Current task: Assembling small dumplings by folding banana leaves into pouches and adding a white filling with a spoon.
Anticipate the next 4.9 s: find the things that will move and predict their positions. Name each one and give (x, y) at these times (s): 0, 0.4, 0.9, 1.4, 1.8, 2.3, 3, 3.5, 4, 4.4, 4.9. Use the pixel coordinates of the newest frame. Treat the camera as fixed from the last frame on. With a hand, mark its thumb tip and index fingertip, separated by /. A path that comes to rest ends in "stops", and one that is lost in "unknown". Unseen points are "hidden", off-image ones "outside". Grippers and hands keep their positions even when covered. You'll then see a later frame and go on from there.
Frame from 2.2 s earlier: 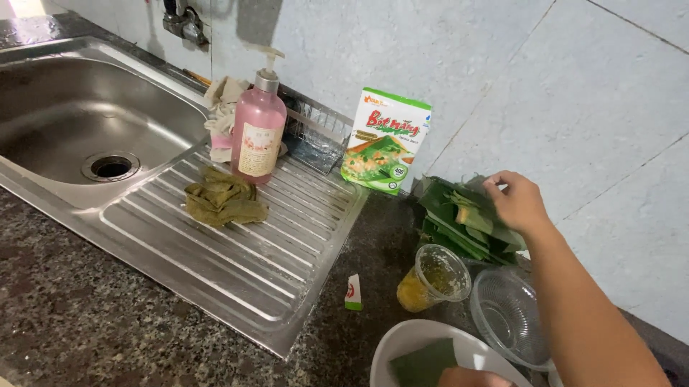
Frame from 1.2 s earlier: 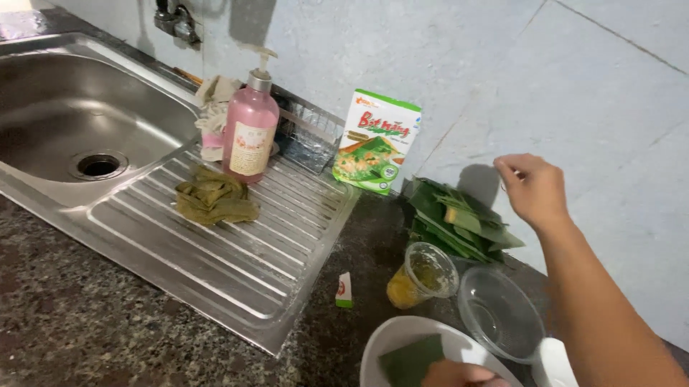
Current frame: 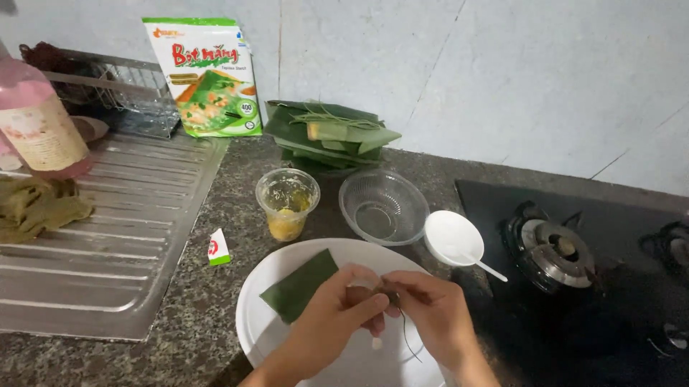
small banana leaf wrapper: (390, 297) (384, 291) (378, 287) (376, 298) (380, 296) (394, 326) (396, 323) (396, 311) (390, 302) (388, 306) (384, 297)
thin green leaf tie: (406, 331) (409, 334) (399, 284) (384, 339) (395, 314) (443, 331) (394, 312) (404, 342) (364, 299) (368, 305) (393, 281)
left hand: (384, 297)/(378, 294) (378, 293)/(389, 284) (371, 285)/(373, 293) (360, 275)/(365, 279) (371, 291)/(378, 264) (388, 319)/(400, 286) (388, 313)/(406, 310) (388, 308)/(395, 307) (382, 300)/(386, 302) (388, 306)/(393, 312) (383, 306)/(391, 310)
right hand: (399, 295)/(382, 285) (393, 296)/(377, 288) (380, 300)/(385, 294) (385, 339)/(372, 332) (393, 326)/(387, 329) (431, 304)/(436, 310) (393, 344)/(402, 357) (393, 346)/(393, 349) (396, 328)/(385, 316) (399, 306)/(385, 295) (391, 295)/(389, 297)

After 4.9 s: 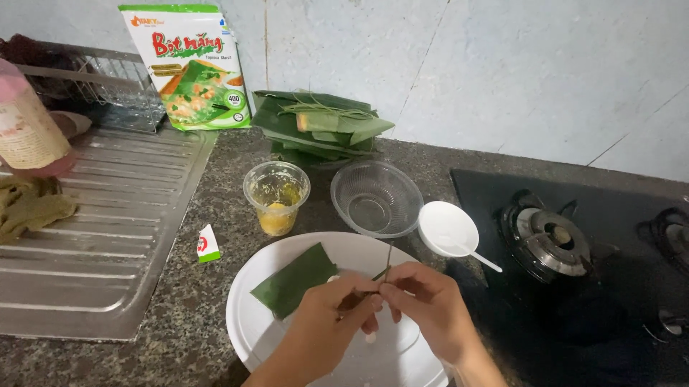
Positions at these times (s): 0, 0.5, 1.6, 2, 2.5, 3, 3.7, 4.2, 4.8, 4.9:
small banana leaf wrapper: (376, 290) (375, 288) (371, 291) (370, 302) (361, 324) (362, 319) (372, 308) (369, 307) (375, 304) (375, 303)
thin green leaf tie: (385, 274) (382, 275) (381, 274) (375, 276) (366, 285) (358, 293) (371, 300) (368, 299) (375, 295) (375, 294)
left hand: (375, 299)/(383, 304) (366, 293)/(377, 298) (358, 290)/(365, 292) (361, 294)/(367, 292) (357, 302)/(376, 306) (358, 290)/(349, 295) (365, 305)/(376, 300) (364, 301)/(359, 315) (370, 297)/(369, 316) (368, 293)/(371, 309)
right hand: (384, 288)/(381, 290) (381, 286)/(375, 289) (378, 287)/(375, 294) (372, 294)/(371, 303) (363, 318)/(364, 321) (364, 318)/(368, 322) (375, 305)/(372, 310) (372, 307)/(370, 311) (384, 300)/(378, 295) (386, 299)/(380, 300)

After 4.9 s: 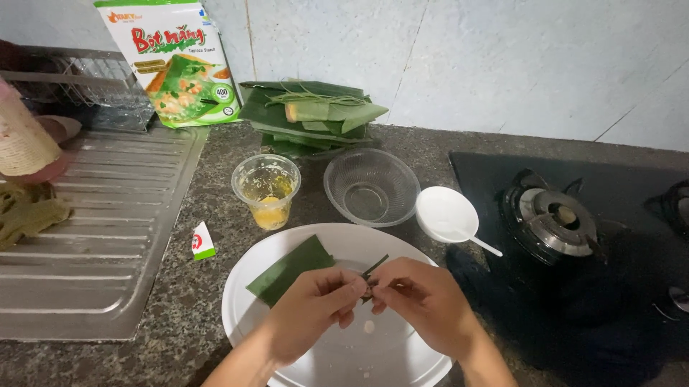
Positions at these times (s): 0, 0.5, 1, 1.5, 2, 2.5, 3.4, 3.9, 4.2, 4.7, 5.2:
small banana leaf wrapper: (368, 293) (368, 284) (368, 282) (369, 279) (368, 278) (368, 277) (369, 280) (366, 295) (364, 305) (368, 305) (369, 292)
left hand: (362, 284)/(366, 300) (360, 277)/(357, 298) (362, 278)/(370, 296) (360, 280)/(368, 292) (361, 280)/(369, 288) (361, 278)/(368, 291) (355, 276)/(361, 279) (355, 280)/(360, 283) (354, 279)/(359, 284) (348, 275)/(353, 279) (346, 275)/(354, 279)
right hand: (379, 290)/(374, 291) (369, 297)/(369, 286) (363, 290)/(370, 294) (370, 293)/(369, 297) (368, 292)/(371, 295) (365, 298)/(377, 300) (375, 292)/(374, 304) (376, 306)/(376, 313) (375, 313)/(387, 321) (376, 313)/(384, 325) (387, 289)/(389, 304)

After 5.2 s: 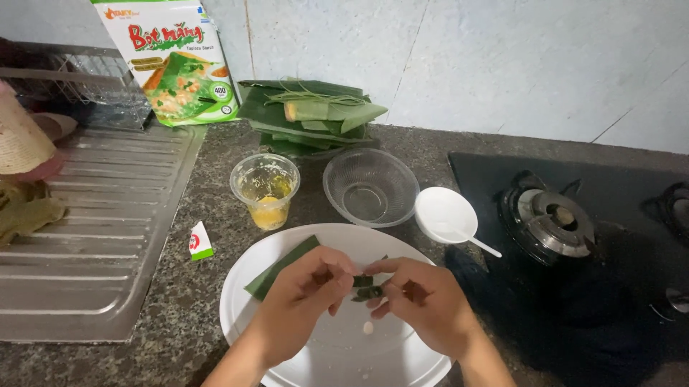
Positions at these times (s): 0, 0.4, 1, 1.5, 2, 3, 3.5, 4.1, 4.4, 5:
small banana leaf wrapper: (368, 292) (374, 284) (383, 285) (376, 291) (371, 288) (373, 291) (376, 300) (359, 281) (375, 293) (343, 258)
thin green leaf tie: (366, 293) (376, 282) (383, 316) (382, 320) (376, 317) (372, 309) (372, 317) (355, 306) (347, 285) (398, 303)
left hand: (345, 276)/(354, 279) (352, 285)/(362, 283) (361, 304)/(376, 273) (365, 295)/(368, 290) (363, 295)/(365, 285) (369, 293)/(368, 289) (370, 298)/(372, 301) (352, 283)/(353, 280) (361, 296)/(365, 294) (328, 257)/(341, 250)
right hand: (387, 289)/(388, 305) (394, 279)/(399, 297) (401, 277)/(404, 290) (393, 278)/(391, 292) (399, 277)/(390, 268) (378, 299)/(376, 291) (377, 310)/(383, 307) (424, 286)/(425, 294) (387, 295)/(370, 295) (423, 307)/(434, 322)

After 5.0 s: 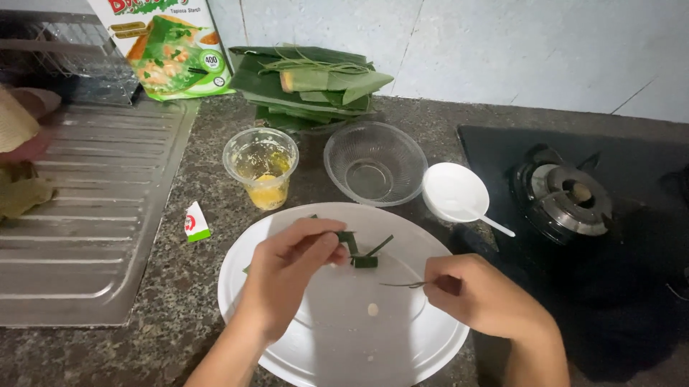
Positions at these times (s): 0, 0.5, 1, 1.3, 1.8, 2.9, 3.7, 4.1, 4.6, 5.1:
small banana leaf wrapper: (346, 240) (388, 284) (408, 287) (377, 279) (360, 274) (391, 252) (420, 238) (417, 237) (413, 238) (403, 246)
thin green leaf tie: (404, 285) (400, 277) (378, 275) hidden hidden hidden (349, 273) (347, 265) hidden hidden
small oblong white dough piece: hidden hidden hidden hidden hidden hidden (387, 274) (380, 269) (372, 264) (353, 253)
left hand: (330, 239)/(344, 231) (380, 268)/(384, 277) (389, 276)/(383, 280) (371, 279)/(378, 280) (353, 264)/(358, 273) (376, 277)/(352, 296) (367, 275)/(366, 291) (363, 268)/(367, 278) (342, 249)/(340, 253) (365, 266)/(345, 265)
right hand: (430, 290)/(442, 305) (416, 284)/(408, 277) (409, 282)/(415, 281) (402, 269)/(403, 279) (383, 288)/(373, 254) (393, 256)/(368, 250) (419, 243)/(385, 244) (416, 241)/(389, 257) (406, 244)/(387, 253) (396, 249)/(374, 253)

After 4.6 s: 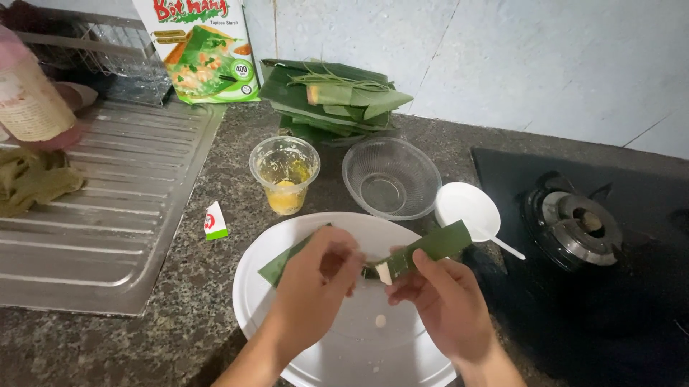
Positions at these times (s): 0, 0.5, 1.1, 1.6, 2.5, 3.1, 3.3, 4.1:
small banana leaf wrapper: (426, 250) (416, 258) (458, 242) (459, 238) (427, 251) (430, 251) (426, 258) (394, 280)
small oblong white dough piece: (384, 273) (368, 260) (373, 265) (369, 285) (364, 317) stops
left hand: (358, 255)/(356, 259) (379, 274)/(359, 271) (379, 274)/(376, 275) (372, 307)/(366, 318) (379, 280)/(395, 264) (382, 284)/(393, 264) (385, 285)/(391, 269) (380, 276)/(370, 289)
right hand: (419, 256)/(400, 264) (408, 260)/(387, 262) (453, 244)/(427, 239) (452, 240)/(433, 252) (413, 257)/(390, 239) (417, 257)/(391, 242) (412, 263)/(388, 250) (414, 276)/(388, 256)

